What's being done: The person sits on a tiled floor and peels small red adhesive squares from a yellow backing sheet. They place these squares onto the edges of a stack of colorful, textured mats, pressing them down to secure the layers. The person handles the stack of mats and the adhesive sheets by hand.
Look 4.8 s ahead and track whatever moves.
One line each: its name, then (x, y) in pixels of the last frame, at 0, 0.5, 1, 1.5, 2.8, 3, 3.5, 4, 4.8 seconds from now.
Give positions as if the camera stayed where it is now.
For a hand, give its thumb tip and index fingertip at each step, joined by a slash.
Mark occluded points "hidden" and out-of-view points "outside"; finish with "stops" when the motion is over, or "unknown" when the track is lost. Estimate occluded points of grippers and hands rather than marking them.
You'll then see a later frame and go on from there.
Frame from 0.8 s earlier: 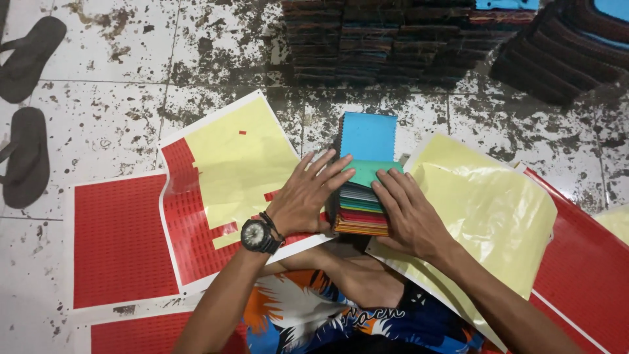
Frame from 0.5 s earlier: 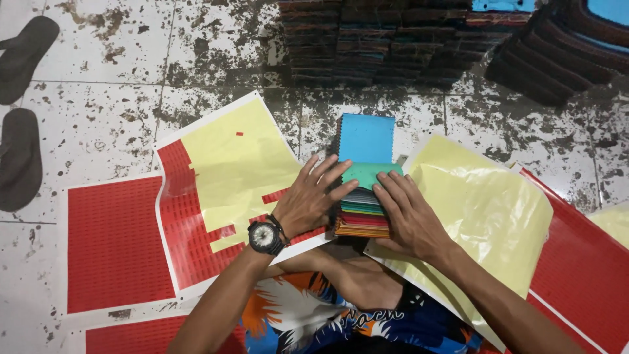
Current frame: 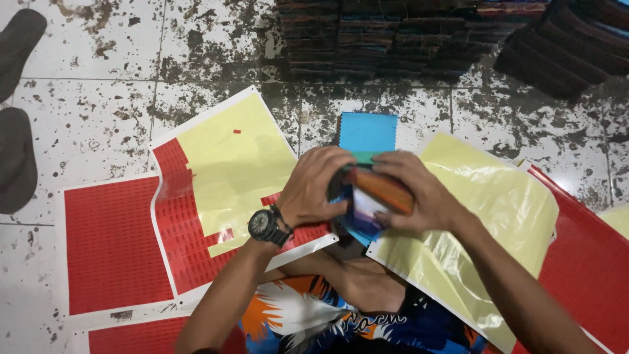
blue-topped fabric swatch book with red sticker: (368, 195) (373, 172) (376, 170) (376, 170) (369, 173) (369, 172) (371, 170) (373, 177) (405, 166)
left hand: (356, 210)/(357, 160) (347, 120)/(341, 111) (351, 176)/(342, 105) (350, 182)/(335, 110) (357, 135)/(335, 107) (354, 134)/(328, 104) (363, 124)/(324, 85) (368, 138)/(328, 87) (383, 207)/(379, 152)
right hand: (376, 218)/(374, 169) (396, 91)/(375, 101) (400, 127)/(376, 97) (403, 120)/(376, 95) (376, 139)/(398, 109) (378, 138)/(375, 127) (379, 142)/(380, 117) (379, 150)/(374, 130) (428, 140)/(414, 108)

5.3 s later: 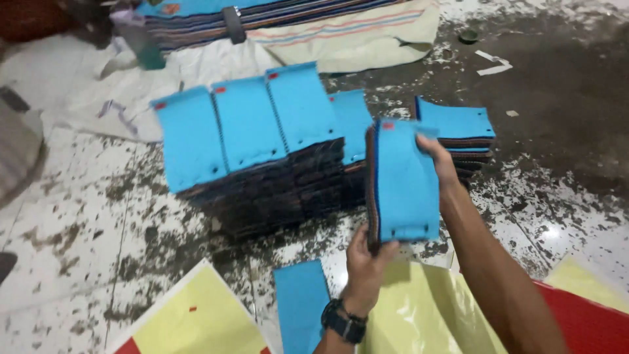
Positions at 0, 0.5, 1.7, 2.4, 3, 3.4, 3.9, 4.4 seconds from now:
blue-topped fabric swatch book with red sticker: (404, 181) (357, 121) (357, 120) (354, 125) (362, 141) hidden hidden hidden
stack of blue-topped fabric swatch books: (302, 307) (302, 307) (302, 307) (302, 307) (302, 307) (310, 313) (312, 330) (315, 332)
left hand: (398, 241)/(385, 223) (362, 152)/(342, 182) (356, 164)/(348, 172) (355, 167)/(348, 181) (272, 303)/(251, 282) (291, 324)/(276, 306) (288, 339)/(276, 313) (283, 331)/(264, 307)
right hand: (417, 137)/(402, 142) (349, 83)/(349, 99) (328, 96)/(324, 76) (326, 102)/(332, 76) (335, 267)/(338, 243) (309, 314)/(324, 286) (327, 325)/(335, 297) (339, 307)/(340, 280)

